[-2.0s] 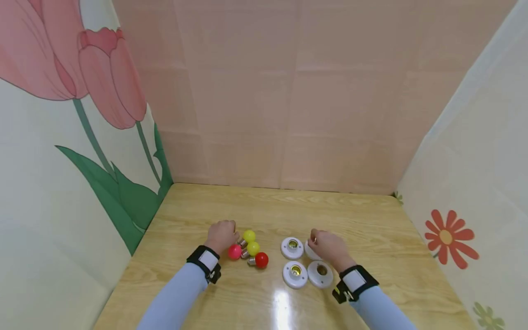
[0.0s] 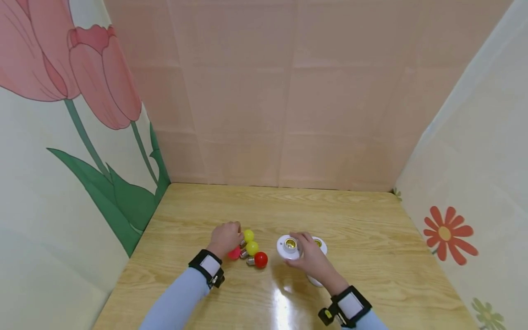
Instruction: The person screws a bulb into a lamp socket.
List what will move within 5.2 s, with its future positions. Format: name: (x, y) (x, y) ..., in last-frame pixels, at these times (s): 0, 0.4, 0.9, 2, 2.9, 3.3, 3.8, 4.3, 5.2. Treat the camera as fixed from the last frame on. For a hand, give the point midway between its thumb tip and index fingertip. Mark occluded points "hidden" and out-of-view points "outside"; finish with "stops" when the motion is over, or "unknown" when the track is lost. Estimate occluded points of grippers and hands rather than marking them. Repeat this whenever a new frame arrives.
red light bulb: (260, 260) (260, 260) hidden (287, 236) stops
left hand: (254, 235) (278, 248) (280, 263) (306, 236) stops

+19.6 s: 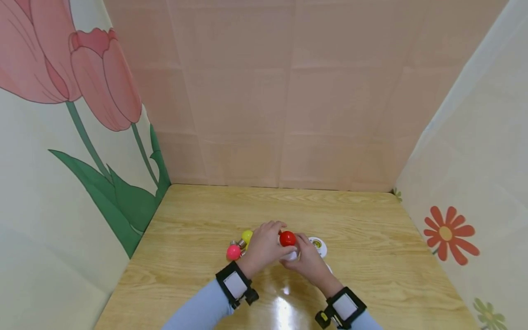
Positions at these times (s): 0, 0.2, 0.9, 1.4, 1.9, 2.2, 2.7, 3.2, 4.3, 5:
red light bulb: (287, 239) (288, 239) (288, 239) (288, 239) (287, 239) (288, 239) (288, 240) (289, 241) (290, 241) (303, 232)
white lamp socket: (290, 255) (290, 255) (290, 256) (290, 256) (291, 256) (291, 256) (290, 255) (286, 252) (288, 253) (299, 244)
left hand: (305, 238) (305, 238) (305, 241) (305, 236) (305, 240) (306, 241) (306, 236) (282, 227) (254, 234) (229, 244)
right hand: (296, 248) (297, 249) (296, 249) (297, 249) (297, 249) (297, 249) (297, 250) (298, 250) (298, 251) (311, 242)

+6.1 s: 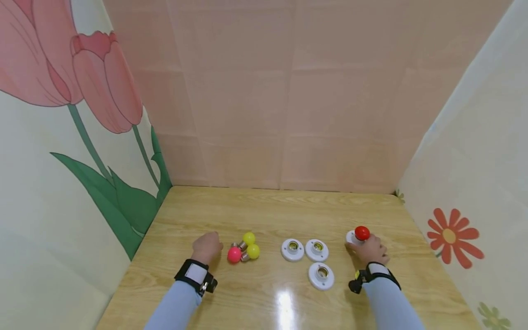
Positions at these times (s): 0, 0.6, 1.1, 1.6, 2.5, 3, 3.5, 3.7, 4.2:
white lamp socket: (321, 276) (321, 276) (321, 276) (319, 276) (317, 276) (317, 275) (317, 275) (315, 274) (300, 249)
right hand: (371, 241) (384, 224) (332, 228) (311, 268) (331, 268) (332, 275) (332, 277) (331, 276) (314, 249)

